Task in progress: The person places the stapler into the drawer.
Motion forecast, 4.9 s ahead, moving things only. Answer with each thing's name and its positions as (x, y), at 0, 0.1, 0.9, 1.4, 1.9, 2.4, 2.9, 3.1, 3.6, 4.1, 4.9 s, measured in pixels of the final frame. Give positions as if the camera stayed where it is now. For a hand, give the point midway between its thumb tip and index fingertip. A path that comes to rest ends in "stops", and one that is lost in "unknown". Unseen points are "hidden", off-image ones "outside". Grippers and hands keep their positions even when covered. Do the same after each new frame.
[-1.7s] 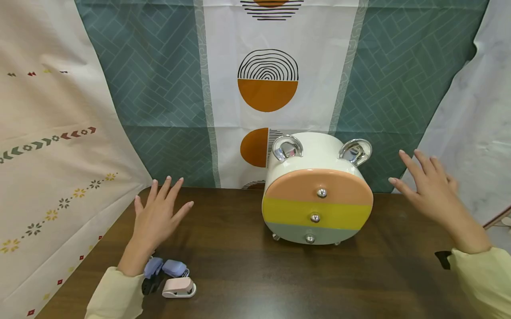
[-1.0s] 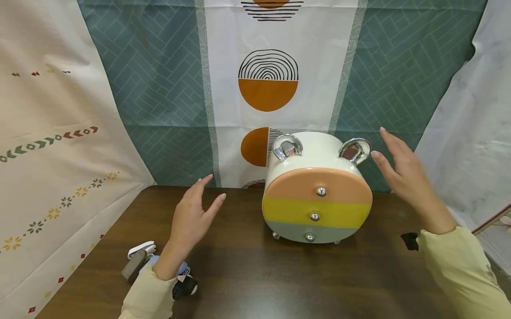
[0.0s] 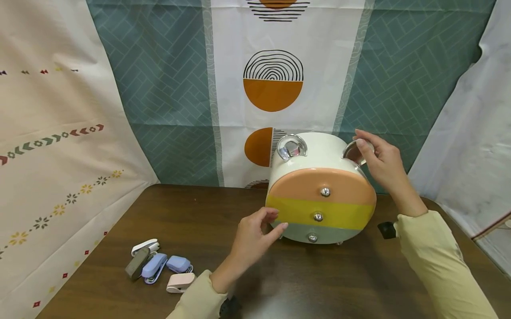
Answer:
green drawer with silver knob: (315, 233) (315, 233) (315, 233) (318, 234) (319, 233) (320, 233) (319, 238) (320, 241) (321, 248) (322, 254) (323, 256)
left hand: (281, 220) (286, 223) (308, 233) (313, 240) (309, 242) (310, 240) (310, 250) (312, 256) (315, 273) (318, 288) (318, 296)

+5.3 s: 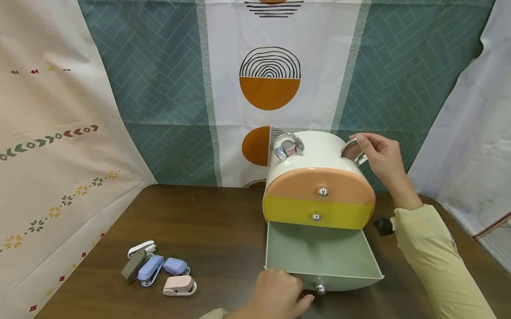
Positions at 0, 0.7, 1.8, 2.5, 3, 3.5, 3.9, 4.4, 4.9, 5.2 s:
blue mini stapler: (176, 267) (176, 267) hidden (177, 267) (178, 265) (186, 254) (207, 238) (235, 233) (262, 233) (276, 233)
left hand: (298, 301) (236, 267) (203, 259) (179, 267) (174, 268) (181, 256) (202, 242) (230, 236) (257, 235) (271, 233)

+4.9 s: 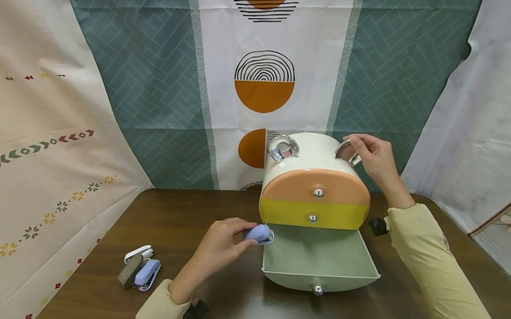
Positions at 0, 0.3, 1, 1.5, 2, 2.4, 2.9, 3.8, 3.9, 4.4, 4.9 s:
blue mini stapler: (259, 235) (272, 234) (293, 242) (300, 253) (305, 260) (309, 264) (312, 268) stops
left hand: (254, 236) (268, 235) (292, 243) (298, 255) (301, 262) (304, 267) (307, 270) (305, 270) (301, 266) (261, 245) (210, 254)

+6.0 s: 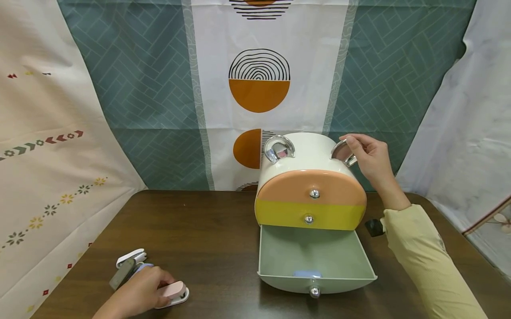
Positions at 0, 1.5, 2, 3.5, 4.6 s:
pink mini stapler: (172, 293) (264, 248) (285, 252) (304, 263) (303, 266)
left hand: (170, 300) (263, 247) (284, 256) (297, 268) (265, 246)

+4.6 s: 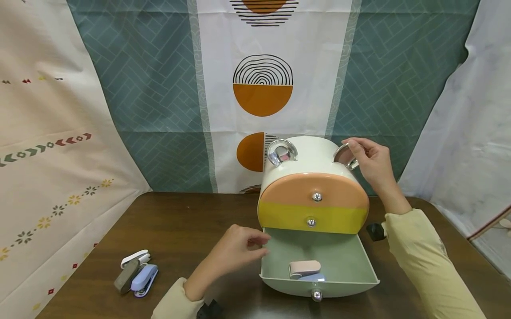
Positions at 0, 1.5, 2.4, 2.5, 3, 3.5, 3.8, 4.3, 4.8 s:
blue mini stapler: (144, 280) (144, 280) (144, 282) (146, 281) (160, 266) (190, 250) (210, 244) (251, 242) (277, 247)
left hand: (267, 248) (151, 269) (140, 289) (140, 287) (153, 270) (184, 252) (204, 245) (242, 243) (272, 246)

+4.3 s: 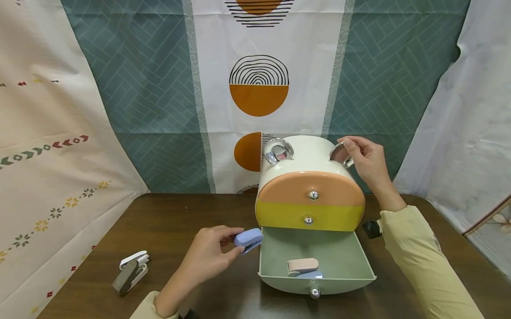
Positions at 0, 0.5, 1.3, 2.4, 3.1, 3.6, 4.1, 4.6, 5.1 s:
blue mini stapler: (248, 240) (274, 245) (284, 261) (299, 268) stops
left hand: (240, 242) (269, 244) (275, 261) (290, 273) (289, 265) (262, 249) (213, 247) (164, 254) (134, 267)

